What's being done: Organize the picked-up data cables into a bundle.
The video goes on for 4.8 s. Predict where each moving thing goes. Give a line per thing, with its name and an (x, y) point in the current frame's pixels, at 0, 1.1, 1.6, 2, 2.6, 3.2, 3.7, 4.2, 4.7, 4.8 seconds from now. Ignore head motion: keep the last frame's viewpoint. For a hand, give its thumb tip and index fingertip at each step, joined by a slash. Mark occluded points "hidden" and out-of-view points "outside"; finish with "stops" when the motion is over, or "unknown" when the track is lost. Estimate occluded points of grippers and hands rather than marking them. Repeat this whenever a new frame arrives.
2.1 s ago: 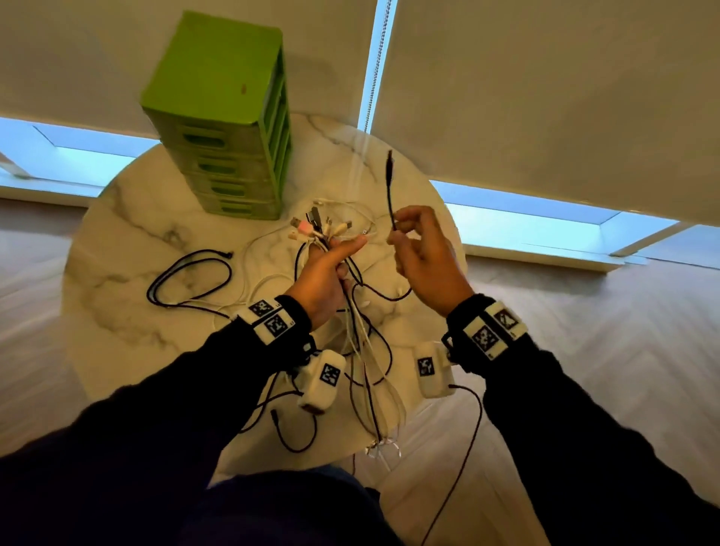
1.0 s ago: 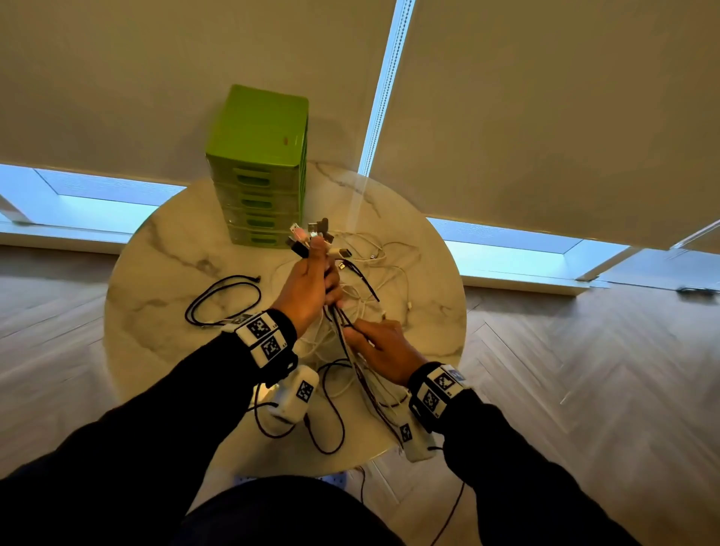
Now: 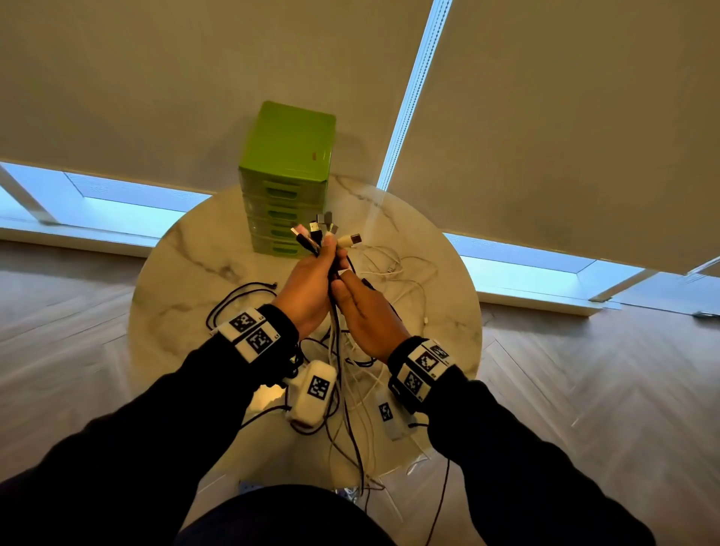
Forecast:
bundle of data cables: (334, 315) (321, 310) (270, 273) (311, 323) (428, 336) (480, 378) (490, 379) (469, 362) (458, 356) (464, 358)
black data cable: (360, 338) (347, 341) (376, 318) (346, 317) (450, 371) (559, 389) (494, 451) (472, 410) (545, 353) (535, 397)
left hand: (329, 237)/(348, 255) (329, 235)/(333, 259) (256, 177)/(261, 190) (327, 242)/(338, 268) (437, 280)/(449, 282) (520, 310)/(528, 325) (517, 314)/(528, 332) (489, 298)/(500, 315) (476, 282)/(481, 304) (483, 280)/(487, 302)
right hand: (336, 282)/(329, 288) (327, 272)/(314, 284) (375, 312)/(387, 340) (353, 249)/(350, 264) (454, 373)/(462, 323) (571, 400)/(562, 413) (488, 398)/(487, 368) (470, 372)/(464, 372) (562, 391)/(555, 394) (555, 435)/(554, 438)

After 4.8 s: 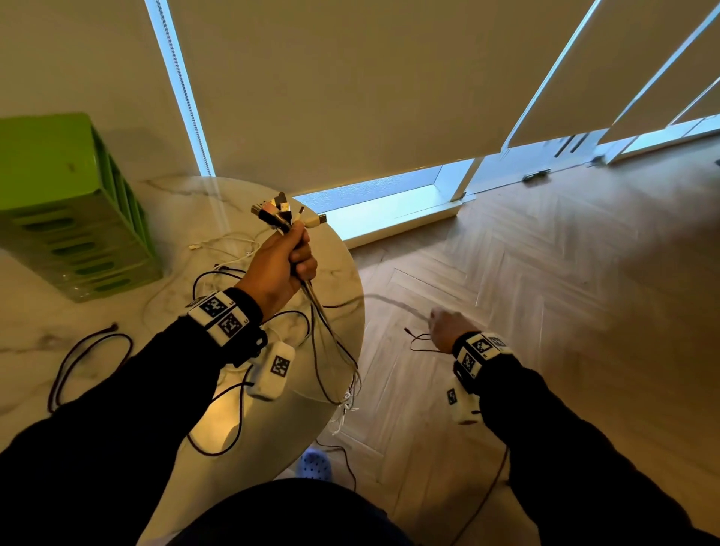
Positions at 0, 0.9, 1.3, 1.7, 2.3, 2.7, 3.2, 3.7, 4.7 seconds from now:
bundle of data cables: (313, 302) (355, 280) (340, 302) (363, 288) (357, 272) (397, 275) (425, 278) (421, 292) (232, 301)
left hand: (298, 224)/(307, 242) (338, 232)/(342, 219) (327, 208)/(328, 237) (371, 231)/(379, 258) (376, 218)/(372, 211) (390, 262)/(373, 207) (409, 304)/(406, 311) (415, 273)/(410, 260) (185, 220)/(189, 248)
right hand: (429, 323)/(431, 325) (374, 298)/(391, 315) (339, 385)/(358, 376) (338, 286)/(352, 239) (345, 278)/(343, 277) (392, 249)/(384, 265) (424, 245)/(429, 262) (403, 292)/(406, 290) (270, 367)/(280, 364)

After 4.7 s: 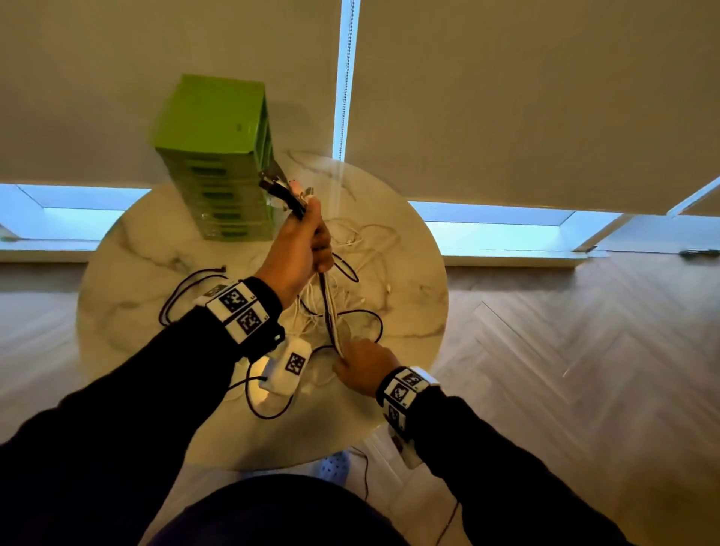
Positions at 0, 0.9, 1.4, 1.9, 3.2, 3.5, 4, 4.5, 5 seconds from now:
bundle of data cables: (325, 287) (307, 285) (308, 286) (288, 297) (249, 269) (218, 276) (252, 289) (201, 278) (229, 299)
white data cable: (366, 236) (366, 236) (365, 203) (331, 260) (330, 294) (320, 261) (294, 247) (281, 266) (263, 237)
left hand: (314, 201)/(309, 228) (300, 214)/(293, 235) (303, 223)/(297, 239) (298, 235)/(301, 241) (196, 193)/(219, 215) (165, 160)/(178, 194) (236, 204)/(257, 224) (151, 172)/(162, 193) (228, 209)/(246, 235)
right hand: (336, 360)/(345, 360) (378, 274)/(369, 268) (370, 157)/(360, 163) (303, 260)/(303, 273) (331, 307)/(343, 329) (343, 271)/(347, 284) (253, 228)/(245, 248) (323, 280)/(337, 302) (256, 213)/(265, 234)

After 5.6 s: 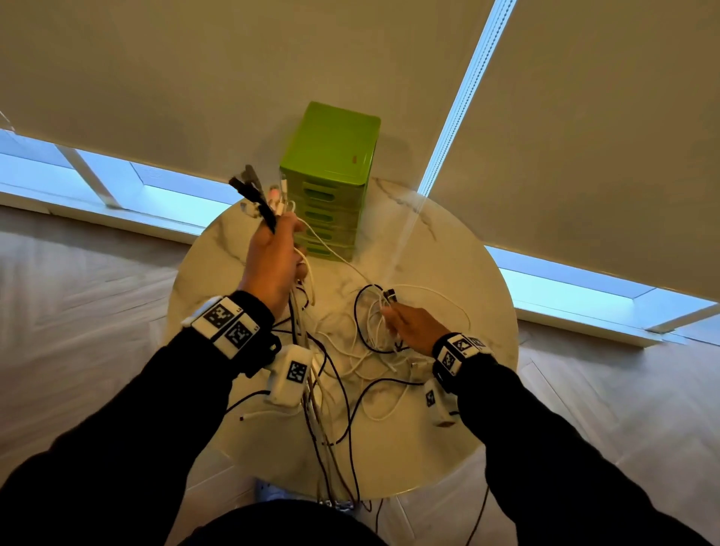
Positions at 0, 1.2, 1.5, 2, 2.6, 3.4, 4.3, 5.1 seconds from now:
bundle of data cables: (296, 315) (464, 363) (479, 392) (471, 394) (479, 399) (476, 386) (502, 377) (516, 380)
white data cable: (349, 265) (516, 384) (539, 422) (570, 416) (510, 462) (479, 419) hidden hidden
left hand: (291, 216)/(300, 227) (515, 331)/(522, 303) (559, 368)/(555, 353) (539, 321)/(529, 344) (544, 334)/(538, 339) (528, 317)/(520, 348) (550, 327)/(543, 350) (562, 329)/(556, 294)
right hand: (383, 307)/(390, 329) (510, 461)/(547, 408) (526, 425)/(537, 377) (586, 424)/(587, 428) (506, 409)/(504, 412) (476, 406)/(478, 368) (469, 388)/(469, 392) (499, 372)/(505, 385)

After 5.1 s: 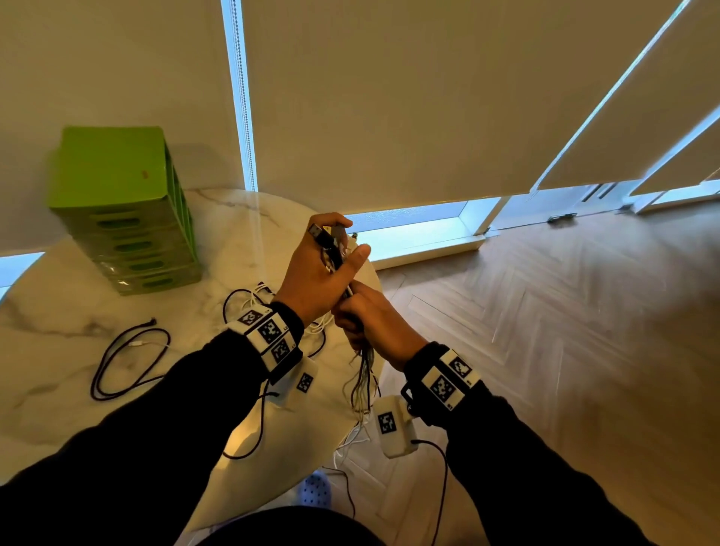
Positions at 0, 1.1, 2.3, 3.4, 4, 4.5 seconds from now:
bundle of data cables: (351, 302) (319, 316) (271, 324) (266, 336) (260, 345) (204, 335)
white data cable: hidden hidden (316, 290) (324, 278) (305, 282) (253, 318)
left hand: (364, 248)/(349, 224) (311, 218)/(312, 253) (269, 263)/(255, 273) (260, 282)/(246, 291) (237, 276)/(257, 291) (149, 270)/(159, 253)
right hand: (339, 303)/(344, 310) (323, 397)/(343, 398) (329, 301)/(342, 296) (307, 253)/(301, 246) (248, 313)/(244, 307) (244, 322)/(261, 353)

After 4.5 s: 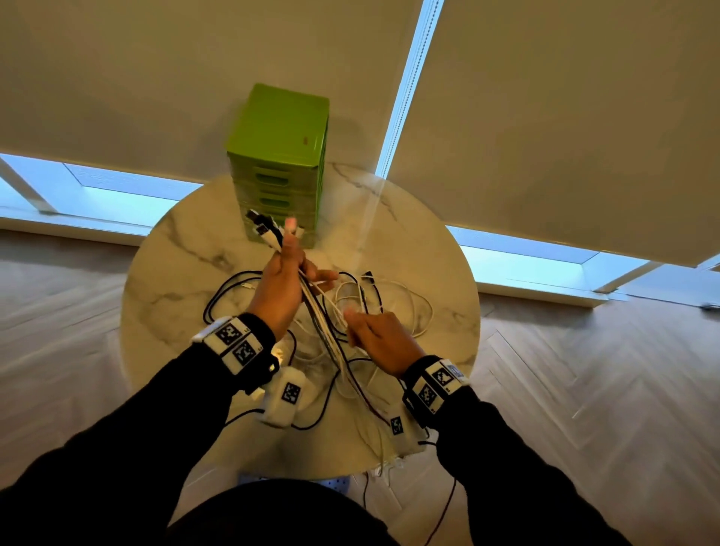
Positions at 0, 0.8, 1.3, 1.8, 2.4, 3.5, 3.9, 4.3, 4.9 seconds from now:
bundle of data cables: (315, 310) (303, 332) (265, 300) (270, 324) (254, 306) (389, 337) (416, 338) (428, 346) (399, 339)
white data cable: (360, 310) (381, 295) (322, 310) (297, 219) (300, 290) (412, 344) (526, 318) (463, 371) (402, 393)
left hand: (291, 233)/(304, 220) (292, 244)/(317, 265) (214, 195)/(235, 216) (262, 240)/(275, 260) (212, 205)/(233, 197) (406, 245)/(419, 235) (433, 250)/(455, 270) (448, 256)/(454, 282) (406, 249)/(414, 273)
right hand: (349, 309)/(353, 343) (302, 270)/(298, 289) (334, 330)/(336, 348) (312, 233)/(315, 257) (324, 302)/(332, 325) (393, 377)/(401, 361) (536, 351)/(516, 365) (454, 375)/(461, 339) (481, 396)/(486, 402)

